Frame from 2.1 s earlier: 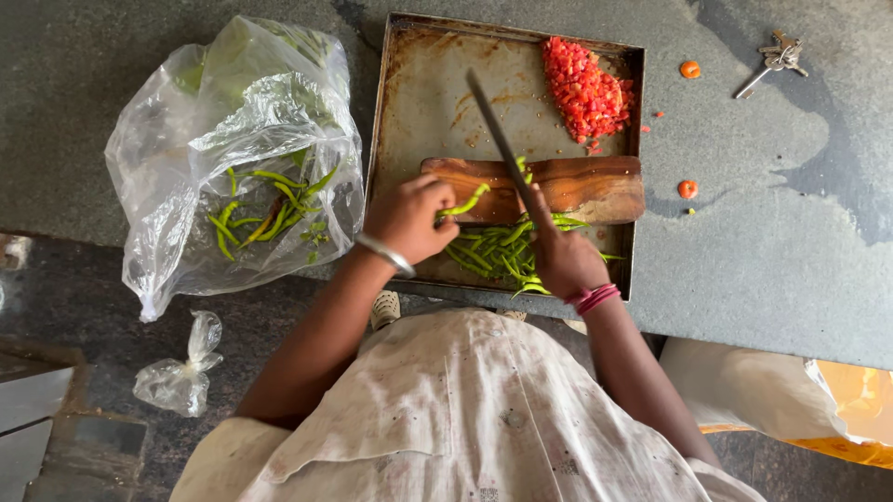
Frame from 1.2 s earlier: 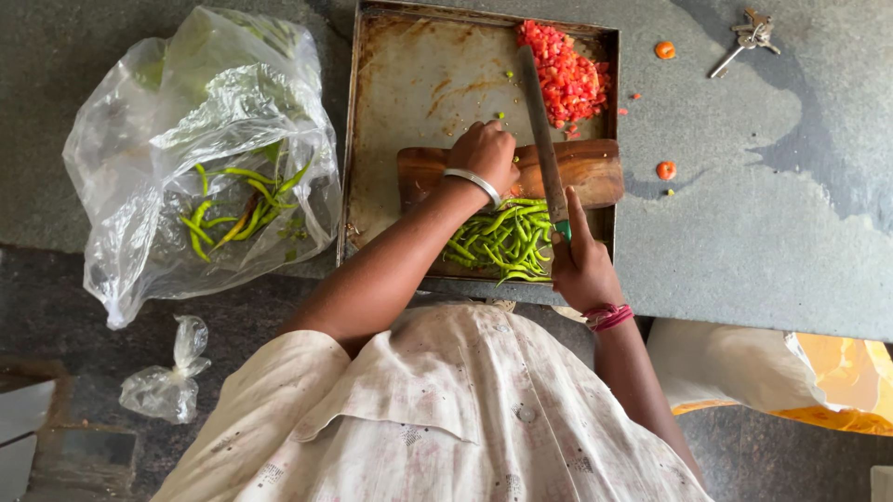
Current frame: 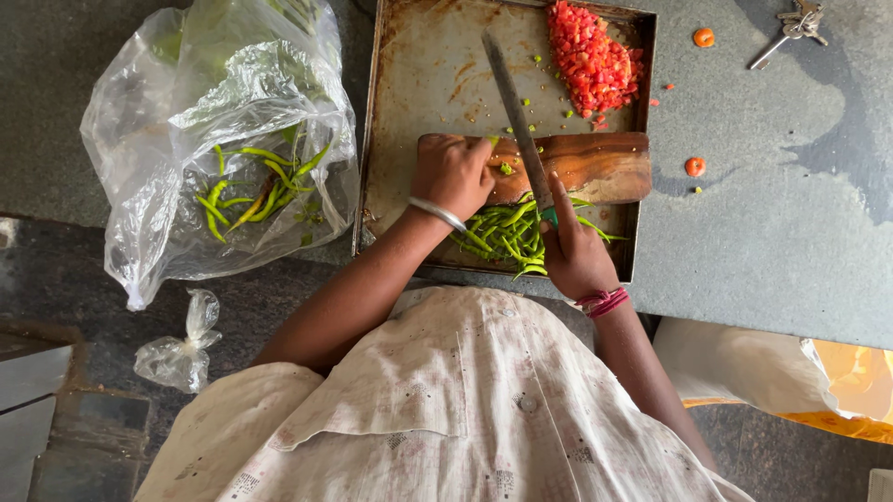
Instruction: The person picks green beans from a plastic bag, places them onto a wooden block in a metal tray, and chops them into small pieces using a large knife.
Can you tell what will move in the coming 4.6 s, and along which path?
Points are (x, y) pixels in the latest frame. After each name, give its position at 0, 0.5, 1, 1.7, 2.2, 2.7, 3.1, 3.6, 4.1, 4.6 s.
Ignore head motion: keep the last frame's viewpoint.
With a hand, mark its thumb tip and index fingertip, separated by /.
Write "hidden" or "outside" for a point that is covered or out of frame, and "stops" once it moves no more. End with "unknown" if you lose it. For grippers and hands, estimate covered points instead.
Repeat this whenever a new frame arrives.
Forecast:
large knife with green handle: (520, 134) (518, 142) (508, 141) (512, 129) (529, 131) (494, 142) (492, 145) (489, 131) (498, 125) (497, 124)
green bean pod: (493, 142) (508, 166) (506, 168) (501, 173) (463, 182) (473, 192) (479, 177) stops
left hand: (484, 168)/(482, 162) (501, 170)/(504, 159) (503, 171)/(504, 165) (505, 178)/(503, 165) (453, 172)/(446, 168) (469, 188)/(470, 179) (485, 177)/(479, 177) (488, 179)/(484, 175) stops
right hand: (543, 225)/(558, 172) (540, 225)/(551, 175) (538, 227)/(539, 172) (530, 215)/(544, 154) (542, 226)/(560, 170) (520, 233)/(531, 172) (522, 237)/(528, 176) (510, 225)/(523, 162) (518, 221)/(532, 158) (514, 218)/(526, 159)

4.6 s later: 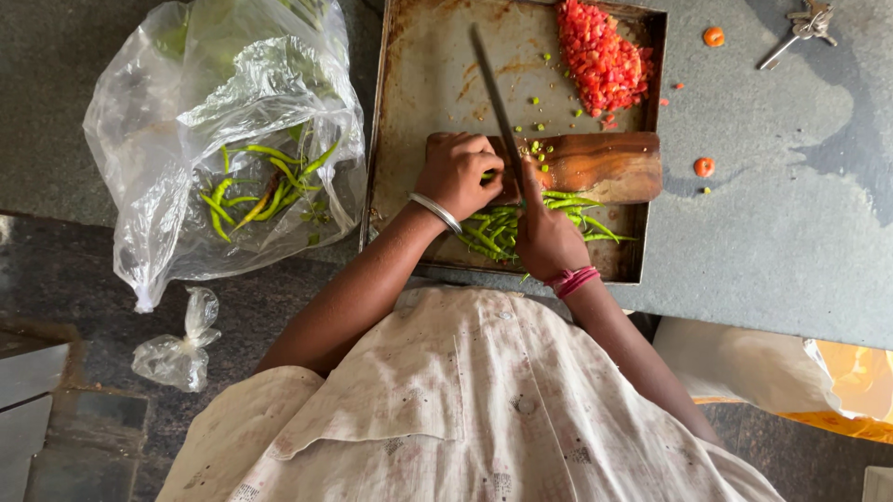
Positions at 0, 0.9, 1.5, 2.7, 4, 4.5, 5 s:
large knife with green handle: (504, 125) (493, 124) (481, 132) (535, 116) (504, 119) (498, 106) (505, 108)
right hand: (520, 220)/(532, 161) (515, 218)/(522, 154) (509, 222)/(520, 162) (542, 223)/(563, 166) (527, 224)/(536, 160) (522, 209)/(535, 146) (526, 204)/(536, 139)

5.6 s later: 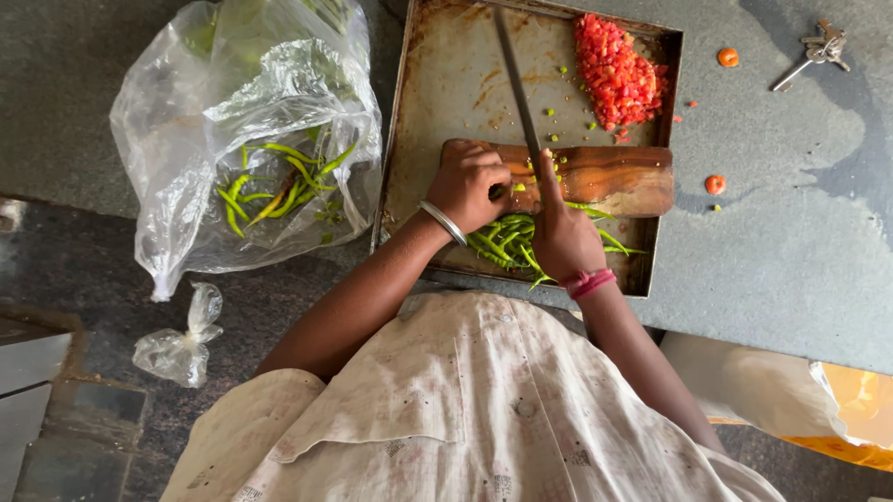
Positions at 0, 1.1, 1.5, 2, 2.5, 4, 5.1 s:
large knife with green handle: (523, 112) (517, 106) (516, 123) (506, 130) (514, 120) (502, 135) (500, 133)
left hand: (509, 193)/(500, 190) (508, 200)/(506, 197) (508, 197)/(509, 191) (506, 191)/(510, 176) stops
right hand: (538, 219)/(550, 155) (534, 215)/(550, 152) (540, 227)/(547, 161) (533, 221)/(545, 162) (531, 218)/(545, 154) (520, 216)/(530, 158) (524, 215)/(534, 160)

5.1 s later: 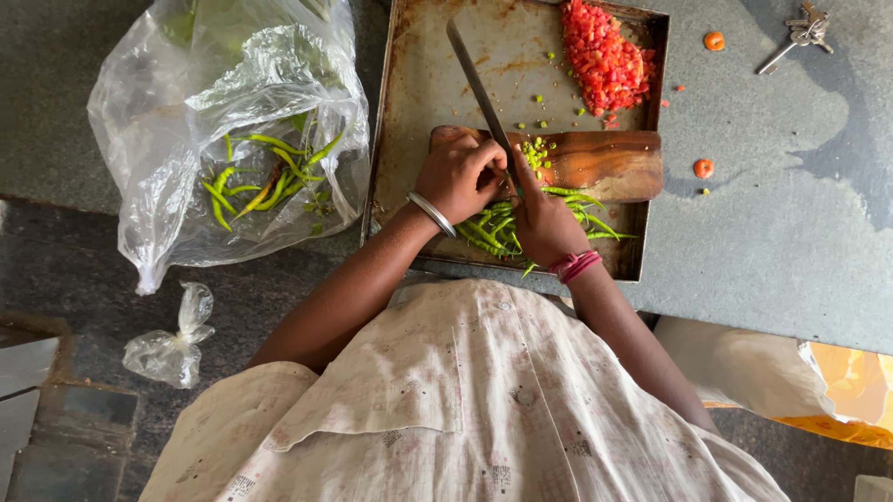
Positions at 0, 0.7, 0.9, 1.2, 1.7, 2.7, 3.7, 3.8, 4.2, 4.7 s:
large knife with green handle: (490, 120) (528, 140) (543, 115) (489, 142) (643, 112) (499, 138) (495, 115) (490, 106) (487, 113) (481, 118)
green bean pod: (504, 183) outside hidden hidden hidden hidden hidden hidden hidden hidden
left hand: (498, 176)/(498, 164) (424, 12)/outside outside (509, 168)/(506, 166) (532, 217)/(535, 211) (482, 180)/(477, 182) (493, 187)/(480, 184) stops
right hand: (515, 204)/(524, 148) (549, 233)/(562, 171) (557, 226)/(575, 167) (535, 239)/(538, 186) (602, 209)/(633, 160) (527, 231)/(543, 169) (517, 212)/(525, 152) (515, 212)/(523, 151) (518, 211)/(522, 151) (512, 215)/(517, 157)

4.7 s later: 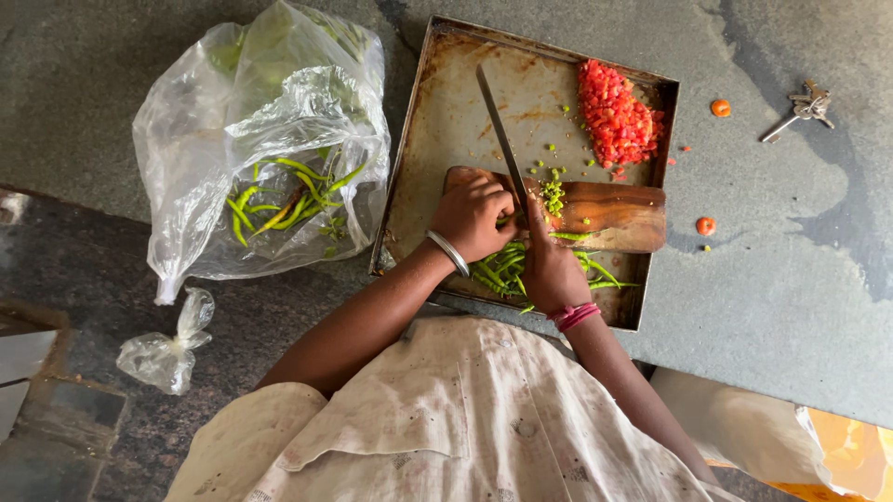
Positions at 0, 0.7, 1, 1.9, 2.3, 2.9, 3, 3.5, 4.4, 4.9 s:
left hand: (515, 221)/(503, 214) (508, 226)/(502, 213) (507, 227)/(501, 216) (509, 217)/(507, 209) (504, 219)/(509, 210) (506, 219)/(508, 210) (507, 219)/(508, 212) (506, 217)/(510, 213) (507, 214)/(513, 212) (507, 211)/(519, 187)

